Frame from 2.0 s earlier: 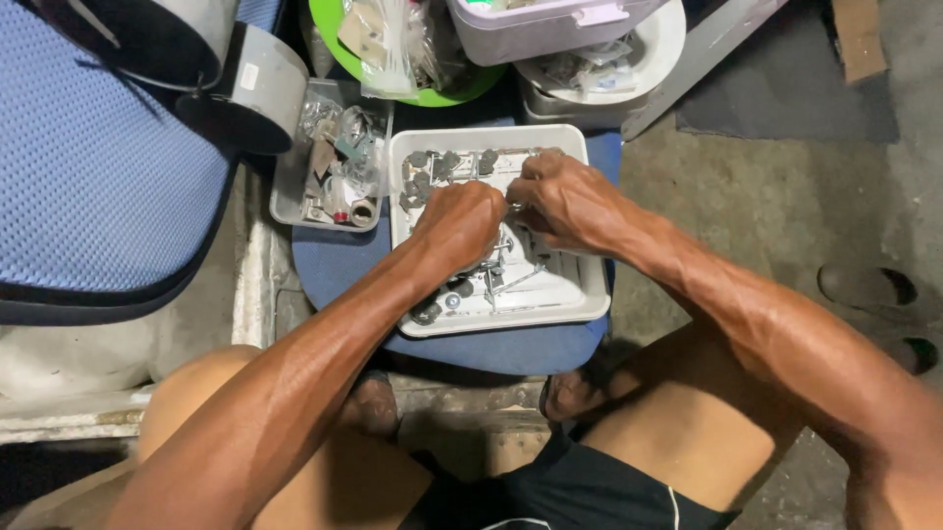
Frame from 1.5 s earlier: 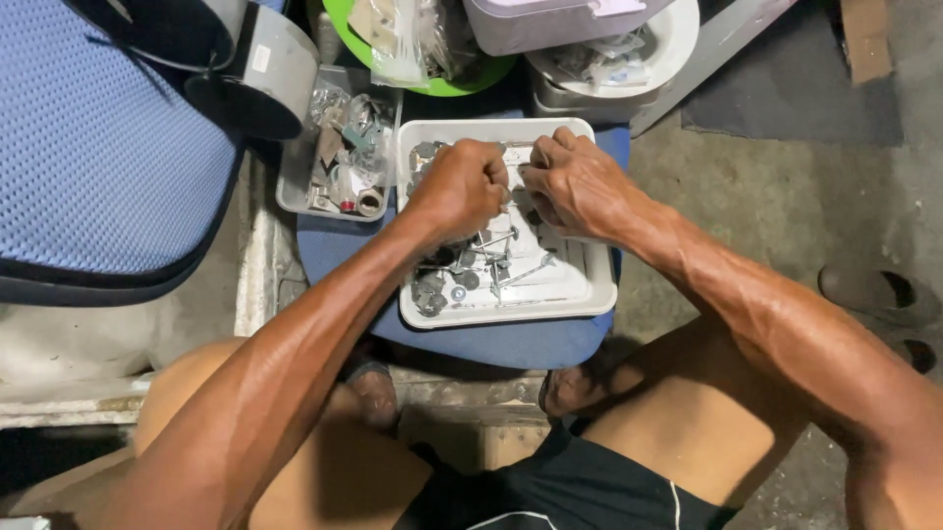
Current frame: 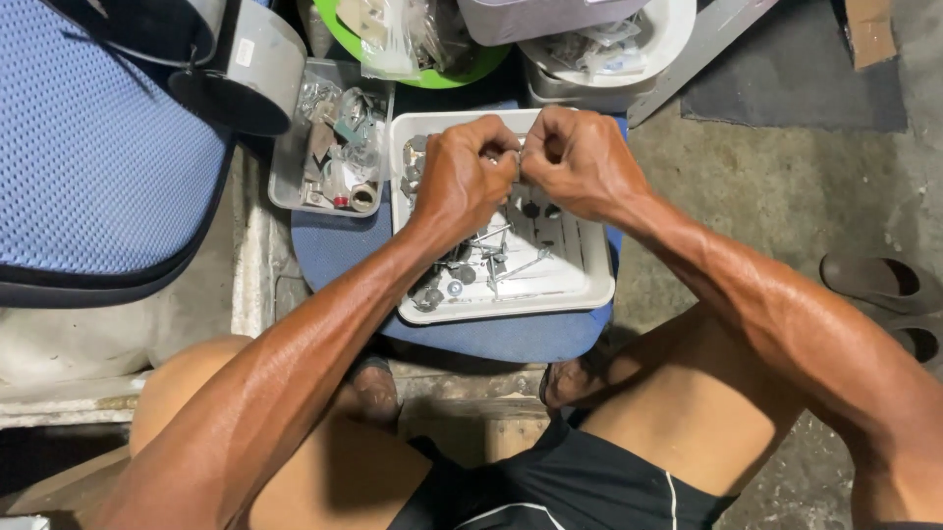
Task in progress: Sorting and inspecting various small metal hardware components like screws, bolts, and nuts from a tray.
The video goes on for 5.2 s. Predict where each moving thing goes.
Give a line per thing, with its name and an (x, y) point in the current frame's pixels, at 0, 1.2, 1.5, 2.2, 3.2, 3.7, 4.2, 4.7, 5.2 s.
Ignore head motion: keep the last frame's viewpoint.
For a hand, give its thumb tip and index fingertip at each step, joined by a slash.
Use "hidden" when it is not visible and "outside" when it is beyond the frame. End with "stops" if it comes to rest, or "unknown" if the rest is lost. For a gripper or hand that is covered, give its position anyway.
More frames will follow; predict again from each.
silver roofing nail: hidden hidden hidden hidden hidden hidden (507, 229) (502, 220) (492, 187)
left hand: (510, 156)/(523, 150) (458, 196)/(458, 197) (466, 191)/(464, 189) (476, 175)/(483, 177) (441, 185)/(444, 195) (442, 178)/(442, 189) (442, 192)/(447, 201) (451, 194)/(449, 202) (462, 172)/(471, 175)
right hand: (525, 157)/(531, 160) (527, 237)/(508, 237) (535, 236)/(512, 227) (525, 199)/(522, 200) (520, 255)/(504, 244) (517, 258)/(509, 255) (524, 238)/(515, 232) (517, 239)/(506, 231) (511, 198)/(514, 198)

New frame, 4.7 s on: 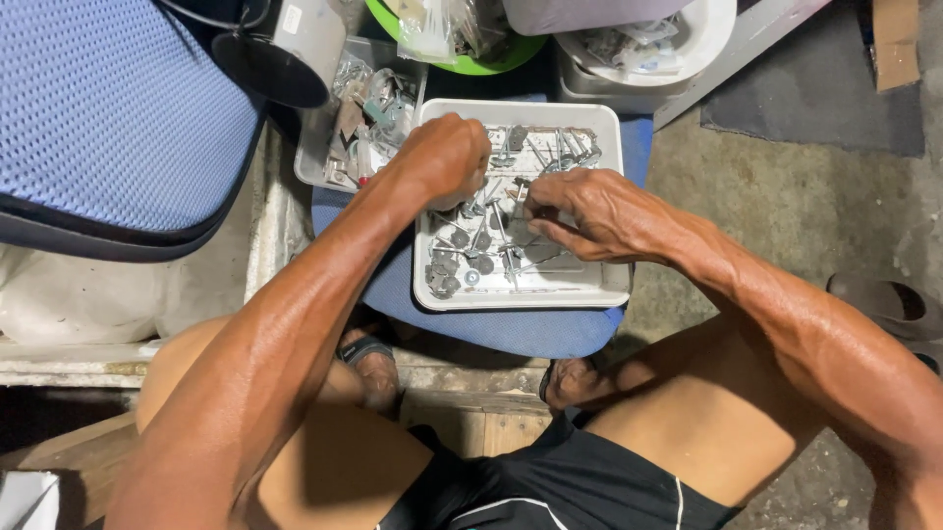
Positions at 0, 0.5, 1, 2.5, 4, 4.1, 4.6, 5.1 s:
silver roofing nail: (526, 211) (520, 176) (533, 155) (542, 187) hidden hidden hidden hidden
left hand: (472, 183)/(470, 190) (489, 160)/(499, 163) (514, 149)/(525, 152) (510, 156)/(505, 161) (454, 177)/(460, 185) (447, 175)/(461, 180) (457, 152)/(471, 154) (525, 153)/(513, 148)
right hand: (541, 230)/(530, 221) (538, 188)/(541, 188) (538, 162)/(549, 144) (552, 188)/(544, 188) (575, 254)/(555, 253) (574, 248)/(560, 248) (572, 202)/(568, 200) (571, 204)/(571, 194)

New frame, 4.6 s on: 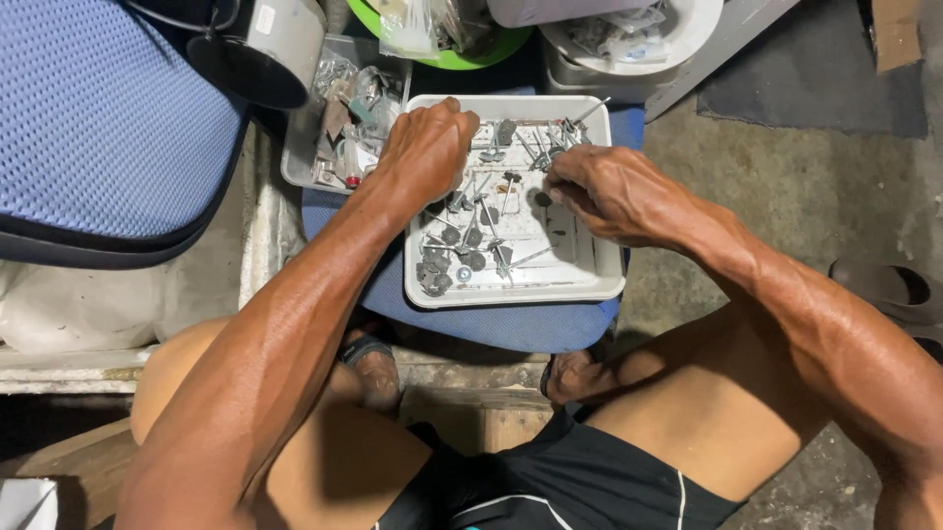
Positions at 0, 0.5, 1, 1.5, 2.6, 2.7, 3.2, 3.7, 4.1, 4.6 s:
silver roofing nail: (547, 184) (552, 174) (590, 148) (599, 151) (534, 151) (536, 147) (536, 150) (541, 156) hidden hidden
left hand: (446, 150)/(460, 151) (516, 148)/(503, 144) (497, 149)/(487, 142) (480, 141)/(483, 141) (516, 138)/(525, 145) (517, 139)/(527, 145) (514, 150)/(527, 154) (529, 149)/(538, 150) (480, 176)/(491, 177) (419, 210)/(430, 207)
right hand: (562, 196)/(558, 195) (559, 198)/(560, 188) (586, 164)/(582, 149) (604, 157)/(596, 144) (544, 158)/(540, 143) (547, 154)/(542, 136) (548, 158)/(534, 142) (549, 159)/(542, 151) (568, 129)/(574, 112) (524, 215)/(510, 207)

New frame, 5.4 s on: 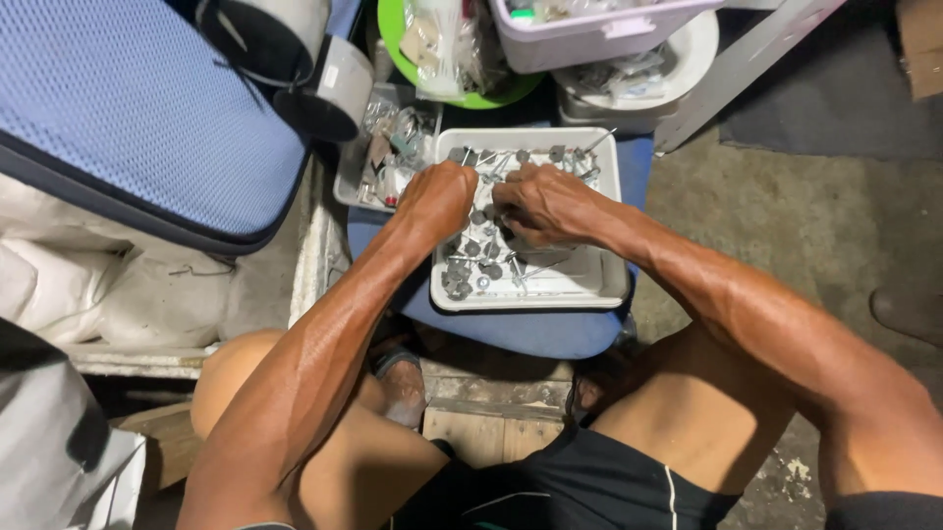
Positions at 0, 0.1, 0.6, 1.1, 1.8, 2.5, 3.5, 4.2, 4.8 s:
silver roofing nail: hidden (527, 202) (572, 186) (590, 172) (569, 181) (574, 172) hidden hidden hidden
left hand: (457, 209)/(462, 204) (459, 194)/(469, 190) (484, 177)/(494, 169) (522, 158)/(522, 163) (529, 171)/(536, 162) (504, 171)/(514, 161) (483, 238)/(472, 235) (506, 245)/(498, 239) (501, 206)/(508, 198)
right hand: (512, 225)/(507, 211) (532, 218)/(530, 207) (578, 193)/(580, 190) (593, 179)/(599, 174) (575, 186)/(566, 176) (580, 179)/(583, 163) (545, 219)/(535, 200) (559, 200)/(548, 192) (555, 213)/(540, 201)

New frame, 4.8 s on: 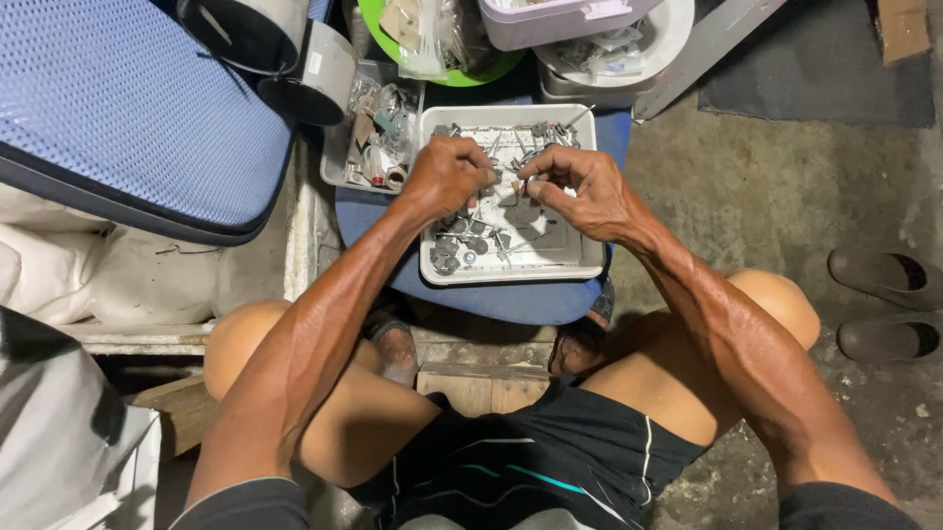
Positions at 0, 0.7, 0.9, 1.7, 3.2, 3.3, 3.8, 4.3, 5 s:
silver roofing nail: hidden hidden hidden (481, 215) (506, 181) (496, 181) (500, 161) hidden hidden
left hand: (484, 179)/(491, 171) (498, 178)/(506, 170) (503, 188)/(511, 181) (458, 198)/(459, 195) (479, 187)/(486, 181) (480, 186)/(486, 183) (494, 164)/(498, 159) (465, 159)/(473, 155) (469, 164)/(479, 164)
right hand: (535, 188)/(521, 177) (527, 190)/(518, 168) (524, 193)/(519, 182) (491, 223)/(490, 214) (513, 186)/(505, 172) (508, 189)/(500, 183) (510, 161)/(495, 150) (511, 203)/(501, 195) (501, 229)/(498, 233)

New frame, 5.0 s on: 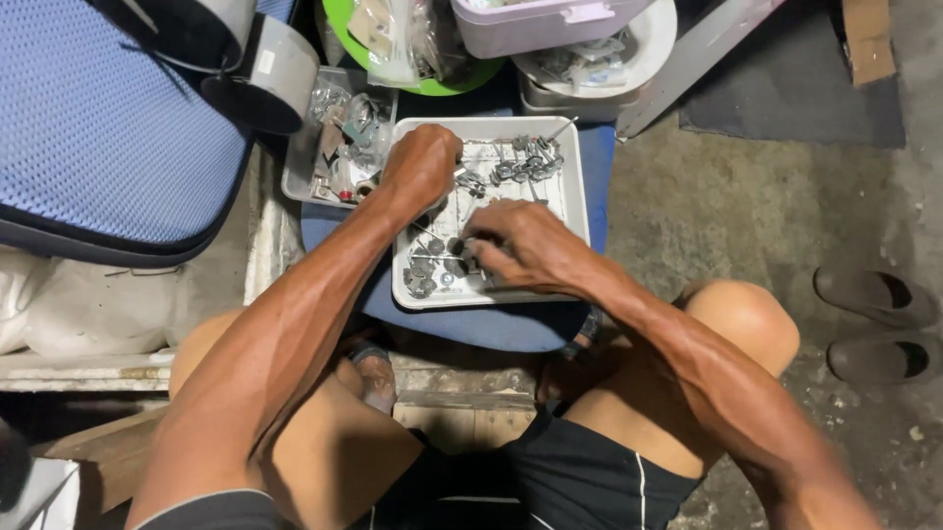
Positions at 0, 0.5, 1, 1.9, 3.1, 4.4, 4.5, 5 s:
silver roofing nail: (469, 247) (557, 169) (509, 170) hidden hidden hidden hidden hidden
silver roofing nail: hidden hidden hidden (519, 163) (473, 175) (481, 171) (485, 177) hidden
left hand: (445, 179)/(456, 179) (455, 177)/(459, 178) (476, 151)/(482, 139) (434, 151)/(456, 155) (432, 161)/(441, 160) (471, 173)/(471, 170) (473, 182)/(477, 181) (437, 208)/(439, 212)
right hand: (477, 249)/(474, 253) (569, 172)/(548, 169) (514, 173)/(505, 164) (519, 163)/(525, 140) (475, 174)/(472, 179) (496, 166)/(491, 167) (502, 171)/(500, 172) (486, 252)/(460, 254)

